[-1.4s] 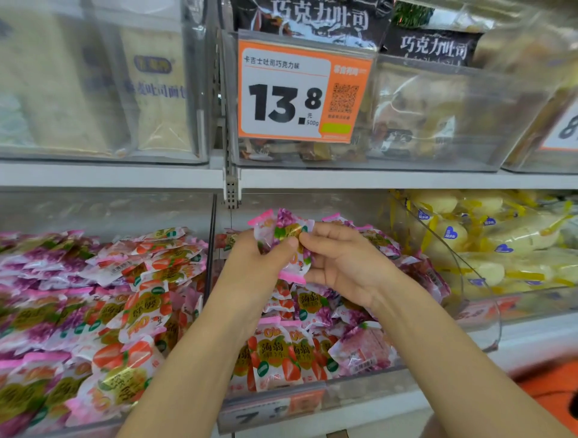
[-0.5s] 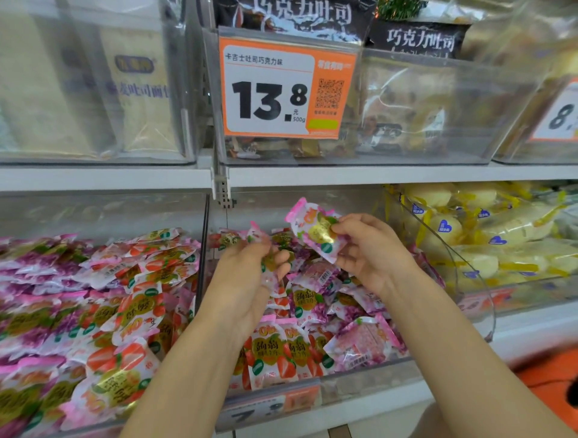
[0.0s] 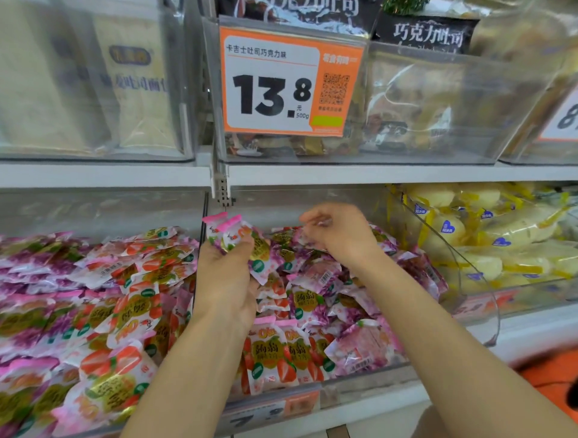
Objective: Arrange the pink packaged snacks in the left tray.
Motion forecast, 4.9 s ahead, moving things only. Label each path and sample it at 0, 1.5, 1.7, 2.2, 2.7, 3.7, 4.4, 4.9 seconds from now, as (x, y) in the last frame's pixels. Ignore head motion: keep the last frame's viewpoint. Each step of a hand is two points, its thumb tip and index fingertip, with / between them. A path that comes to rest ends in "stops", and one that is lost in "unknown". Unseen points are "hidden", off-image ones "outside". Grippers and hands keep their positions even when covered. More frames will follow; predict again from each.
bunch of pink and purple grape jelly packets: (242, 244) (272, 256) (270, 253) (260, 256) (222, 277) outside outside outside
left hand: (252, 238)/(244, 235) (279, 242)/(270, 242) (290, 253)/(288, 241) (283, 259)/(254, 235) (235, 279)/(226, 247) outside outside outside
right hand: (304, 227)/(297, 222) (288, 246)/(312, 269) (304, 231)/(295, 245) (314, 250)/(316, 215) (253, 259)/(250, 268) (20, 282)/(21, 291) (18, 350)/(9, 303) outside

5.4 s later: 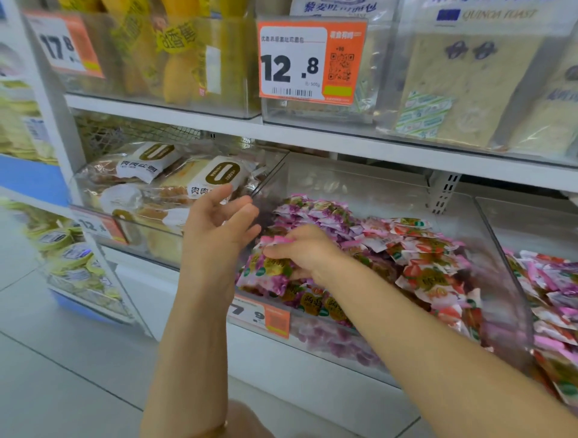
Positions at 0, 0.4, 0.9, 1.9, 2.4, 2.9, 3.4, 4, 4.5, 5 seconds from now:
bunch of pink and orange peach jelly packets: hidden hidden hidden (544, 266) (547, 257) (541, 273) outside outside outside outside
left hand: (251, 205)/(233, 186) (251, 210)/(237, 192) (357, 239)/(359, 230) (406, 272)/(401, 245) (439, 250)/(432, 221) (404, 286)/(397, 288) (511, 270)/(514, 250) (544, 250)/(563, 232) (539, 252)/(558, 231) (541, 253)/(562, 234)
right hand: (261, 250)/(274, 246) (261, 275)/(273, 252) (429, 259)/(431, 259) (467, 253)/(475, 247) (468, 237)/(470, 231) (466, 250)/(459, 237) (575, 256)/(549, 243) outside (561, 281)/(557, 271) (545, 236)/(543, 232)

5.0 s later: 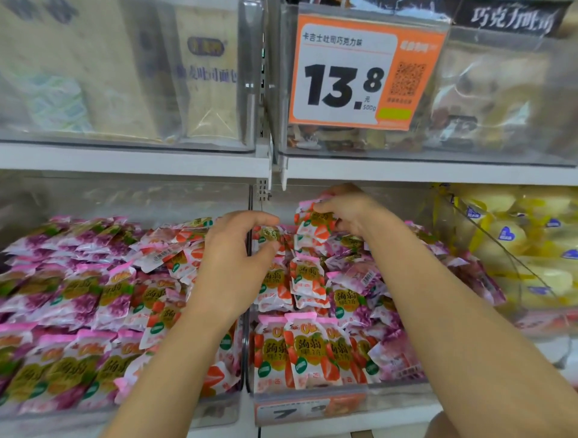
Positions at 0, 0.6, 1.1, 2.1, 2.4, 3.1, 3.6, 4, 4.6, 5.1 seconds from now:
bunch of pink and orange peach jelly packets: (313, 226) (329, 239) (353, 241) (353, 241) (353, 241) (353, 241) (353, 241) (353, 241) hidden hidden
bunch of pink and purple grape jelly packets: hidden hidden hidden (380, 213) (380, 217) (418, 228) (410, 223) (395, 236) (359, 250) (329, 250)
left hand: (276, 237)/(283, 216) (281, 237)/(287, 216) (328, 247)/(336, 237) (377, 272)/(364, 253) (385, 284)/(373, 276) (424, 286)/(408, 292) (354, 276)/(343, 269) (366, 292)/(358, 260) (364, 235)/(338, 232) (321, 249)/(312, 233)
right hand: (311, 211)/(316, 206) (323, 220)/(329, 208) (369, 212)/(352, 210) (380, 221)/(397, 220) (381, 224)/(391, 213) (415, 229)/(429, 226) (404, 228)/(419, 221) (388, 243)/(397, 230) (375, 242)/(371, 241) (362, 238)/(363, 232)

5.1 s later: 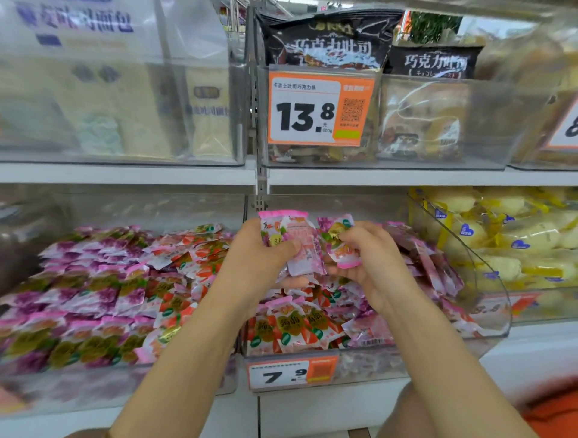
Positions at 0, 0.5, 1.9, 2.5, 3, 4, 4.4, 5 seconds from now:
bunch of pink and purple grape jelly packets: (307, 243) (344, 232) (242, 258) (105, 254) (52, 275) (86, 261) (111, 259) (78, 290)
left hand: (299, 241)/(293, 229) (305, 233)/(298, 231) (232, 245)/(222, 227) outside/(5, 252) outside outside (20, 301)/(39, 265) outside
right hand: (334, 232)/(336, 228) (335, 227)/(351, 214) (252, 249)/(240, 247) (92, 239)/(97, 239) (53, 255)/(69, 259) (64, 252)/(84, 255) (90, 252)/(111, 240) (59, 287)/(57, 282)

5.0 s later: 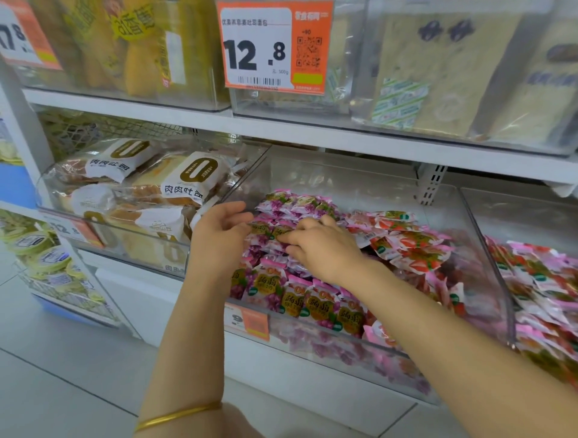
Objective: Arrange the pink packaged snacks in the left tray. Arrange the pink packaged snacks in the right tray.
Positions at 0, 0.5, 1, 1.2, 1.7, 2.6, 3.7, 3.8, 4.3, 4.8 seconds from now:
bunch of pink and orange peach jelly packets: hidden hidden hidden hidden (360, 226) (388, 201) (311, 204) (302, 199) (301, 196) (316, 204)
left hand: (243, 225)/(244, 202) (239, 224)/(242, 202) (267, 215)/(270, 197) (308, 210)/(314, 193) (332, 202)/(333, 192) (352, 200)/(357, 220) (317, 205)/(301, 193) (303, 201)/(296, 187) (303, 197)/(296, 185) (321, 204)/(297, 194)
right hand: (285, 242)/(276, 235) (251, 294)/(257, 269) (281, 273)/(280, 255) (375, 243)/(370, 232) (361, 241)/(353, 208) (406, 197)/(393, 175) (401, 214)/(395, 192) (388, 215)/(381, 197) (351, 235)/(346, 219) (368, 257)/(372, 237)

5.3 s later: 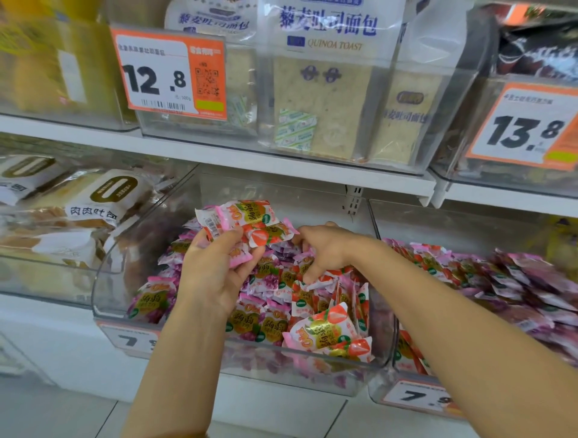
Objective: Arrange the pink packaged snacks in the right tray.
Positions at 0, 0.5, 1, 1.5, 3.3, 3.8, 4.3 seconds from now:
bunch of pink and orange peach jelly packets: (244, 228) (240, 226) (293, 235) (364, 235) (441, 243) (470, 286) (451, 284)
pink and orange peach jelly packet: (309, 268) (302, 252) (340, 249) (489, 282) (441, 270) hidden hidden
left hand: (247, 228)/(222, 220) (242, 227)/(227, 218) (301, 237)/(298, 230) (366, 233)/(364, 234) (450, 243)/(432, 228) (486, 285)/(474, 268) (472, 284)/(443, 270)
right hand: (299, 280)/(295, 240) (289, 249)/(300, 236) (345, 232)/(352, 226) (487, 263)/(504, 257) (462, 276)/(439, 252) (443, 267)/(445, 268) (453, 255)/(443, 240)

